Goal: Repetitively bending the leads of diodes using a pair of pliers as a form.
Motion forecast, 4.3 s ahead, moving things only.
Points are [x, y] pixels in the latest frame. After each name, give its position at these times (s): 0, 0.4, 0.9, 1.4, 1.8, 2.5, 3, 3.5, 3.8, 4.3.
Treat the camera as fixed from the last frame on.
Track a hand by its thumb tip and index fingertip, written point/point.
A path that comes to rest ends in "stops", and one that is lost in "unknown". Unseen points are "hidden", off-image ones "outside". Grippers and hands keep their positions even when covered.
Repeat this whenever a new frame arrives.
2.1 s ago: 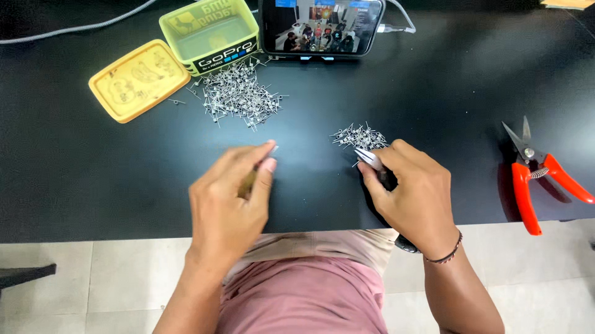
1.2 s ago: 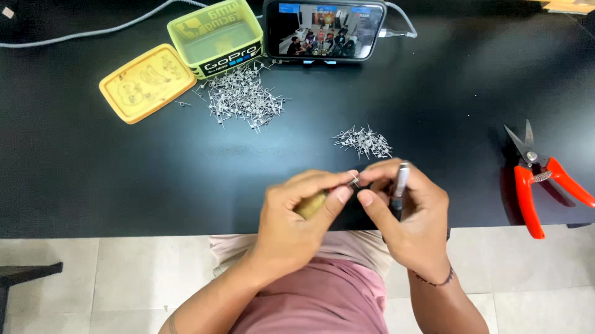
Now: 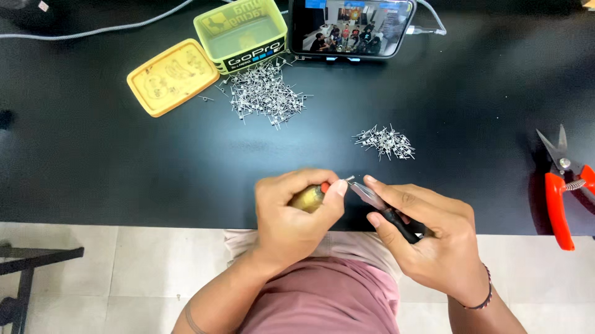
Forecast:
black-handled pliers: [387, 211] [397, 213] [389, 205] [385, 199] [389, 201] [393, 202] [391, 202] [390, 203] [393, 204] [405, 208]
small screwdriver with yellow handle and red collar: [313, 195] [314, 195] [312, 193] [315, 190] [321, 182] [326, 187] [323, 190] [319, 202] [316, 193] [316, 189]
small diode with wire leads: [349, 180] [351, 182] [344, 171] [348, 166] [348, 164] [356, 169] [353, 171] [352, 177] [355, 175] [352, 172]
left hand: [342, 184]/[337, 194] [341, 183]/[338, 169] [344, 190]/[347, 172] [339, 176]/[345, 161] [338, 168]/[337, 160] [350, 178]/[350, 168] [350, 181]/[345, 168] [338, 185]/[348, 179] [346, 183]/[351, 173] [344, 176]/[349, 174]
right hand: [371, 214]/[369, 182] [379, 216]/[380, 184] [369, 206]/[373, 177] [370, 205]/[371, 174] [374, 206]/[374, 176] [376, 206]/[376, 178] [374, 205]/[373, 178] [371, 206]/[370, 180] [376, 207]/[372, 179] [387, 212]/[385, 181]

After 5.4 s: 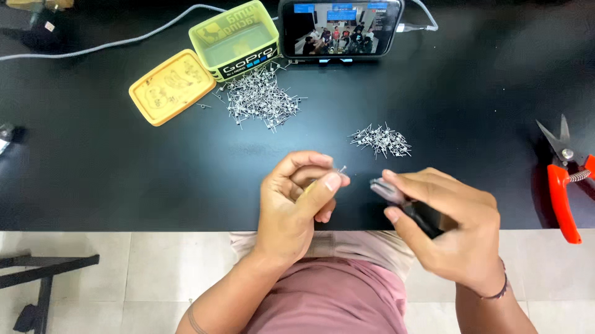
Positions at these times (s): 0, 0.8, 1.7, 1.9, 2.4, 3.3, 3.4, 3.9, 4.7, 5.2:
black-handled pliers: [407, 205] [399, 192] [378, 161] [369, 162] [393, 151] [425, 180] [444, 171] [452, 177] [444, 178] [429, 171]
small screwdriver with yellow handle and red collar: [310, 188] [307, 188] [256, 163] [255, 164] [256, 164] [307, 203] [277, 196] [277, 200] [254, 196] [247, 190]
small diode with wire leads: hidden hidden hidden hidden hidden [343, 176] [337, 176] [309, 176] [281, 174] [274, 167]
left hand: [334, 176]/[328, 165] [333, 175]/[338, 164] [272, 155]/[271, 141] [272, 156]/[270, 141] [276, 157]/[273, 141] [332, 191]/[343, 170] [298, 179]/[307, 163] [300, 183]/[306, 178] [278, 178]/[265, 161] [276, 171]/[272, 164]
right hand: [385, 205]/[386, 177] [383, 179]/[391, 169] [372, 155]/[370, 157] [360, 154]/[355, 148] [374, 142]/[375, 142] [388, 174]/[387, 162] [412, 164]/[413, 151] [420, 168]/[419, 158] [408, 172]/[408, 160] [388, 188]/[408, 149]

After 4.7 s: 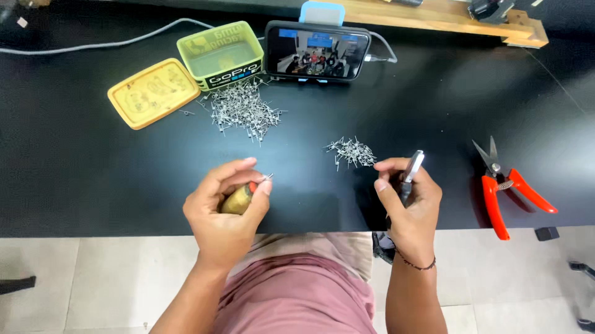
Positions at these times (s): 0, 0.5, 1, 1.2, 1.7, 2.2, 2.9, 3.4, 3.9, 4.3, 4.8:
black-handled pliers: [406, 184] [395, 178] [345, 193] [346, 191] [346, 194] [353, 197] [345, 192] [343, 191] [346, 190] [350, 191] [351, 196]
small screwdriver with yellow handle and red collar: [242, 197] [236, 192] [270, 186] [276, 188] [277, 188] [275, 186] [278, 185] [278, 183] [284, 179] [283, 182] [287, 197]
small diode with wire leads: [268, 177] [262, 171] [298, 165] [307, 168] [310, 171] [310, 172] [309, 166] [305, 160] [306, 160] [311, 165] [313, 176]
left hand: [265, 181]/[254, 165] [264, 174]/[260, 168] [291, 170]/[297, 167] [300, 174]/[304, 170] [301, 174]/[311, 182] [300, 175]/[307, 174] [305, 177]/[309, 163] [296, 164]/[300, 155] [296, 165]/[301, 155] [307, 176]/[300, 156] [300, 181]/[312, 176]
right hand: [377, 179]/[377, 168] [361, 192]/[377, 159] [331, 198]/[326, 173] [330, 193]/[327, 170] [331, 196]/[327, 172] [339, 202]/[336, 175] [330, 193]/[329, 167] [331, 197]/[324, 172] [333, 196]/[326, 171] [337, 196]/[328, 173] [339, 201]/[328, 180]

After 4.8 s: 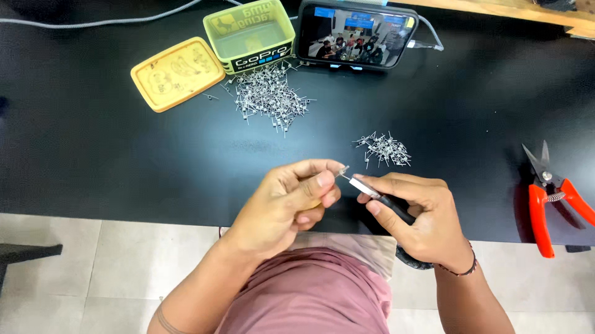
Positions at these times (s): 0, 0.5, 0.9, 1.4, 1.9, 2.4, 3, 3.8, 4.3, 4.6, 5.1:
black-handled pliers: [383, 199] [384, 198] [384, 198] [397, 201] [403, 176] [396, 175] [415, 193] [385, 196] [384, 197] [381, 199] [388, 198]
small screwdriver with yellow handle and red collar: [313, 195] [313, 192] [310, 192] [307, 187] [265, 155] [321, 192] [338, 195] [308, 187] stops
small diode with wire leads: [343, 173] [347, 172] [348, 173] [345, 170] [287, 132] hidden hidden hidden hidden hidden hidden
small diode with wire leads: hidden hidden hidden hidden hidden [369, 166] [375, 178] [342, 167] stops
left hand: [329, 179]/[341, 174] [334, 179]/[345, 171] [339, 179]/[343, 165] [335, 171]/[343, 171] [281, 142]/[258, 92] [347, 189]/[349, 162] [368, 190]/[371, 173] [337, 172]/[341, 168] [342, 177]/[347, 167] [341, 173]/[335, 186] [336, 170]/[338, 154]
right hand: [369, 203]/[358, 179] [370, 201]/[360, 179] [370, 203]/[361, 179] [381, 205]/[373, 175] [393, 174]/[401, 183] [377, 163]/[382, 174] [373, 183]/[383, 183] [368, 199]/[365, 170] [367, 198]/[366, 172] [365, 204]/[363, 175] [370, 201]/[372, 172]

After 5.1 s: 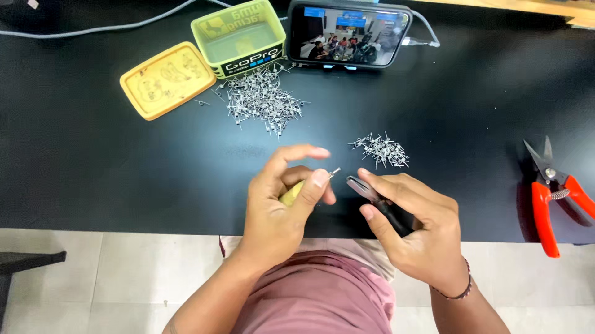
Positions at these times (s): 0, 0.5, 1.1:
left hand: [324, 175]/[327, 158] [329, 185]/[334, 170] [324, 168]/[328, 158]

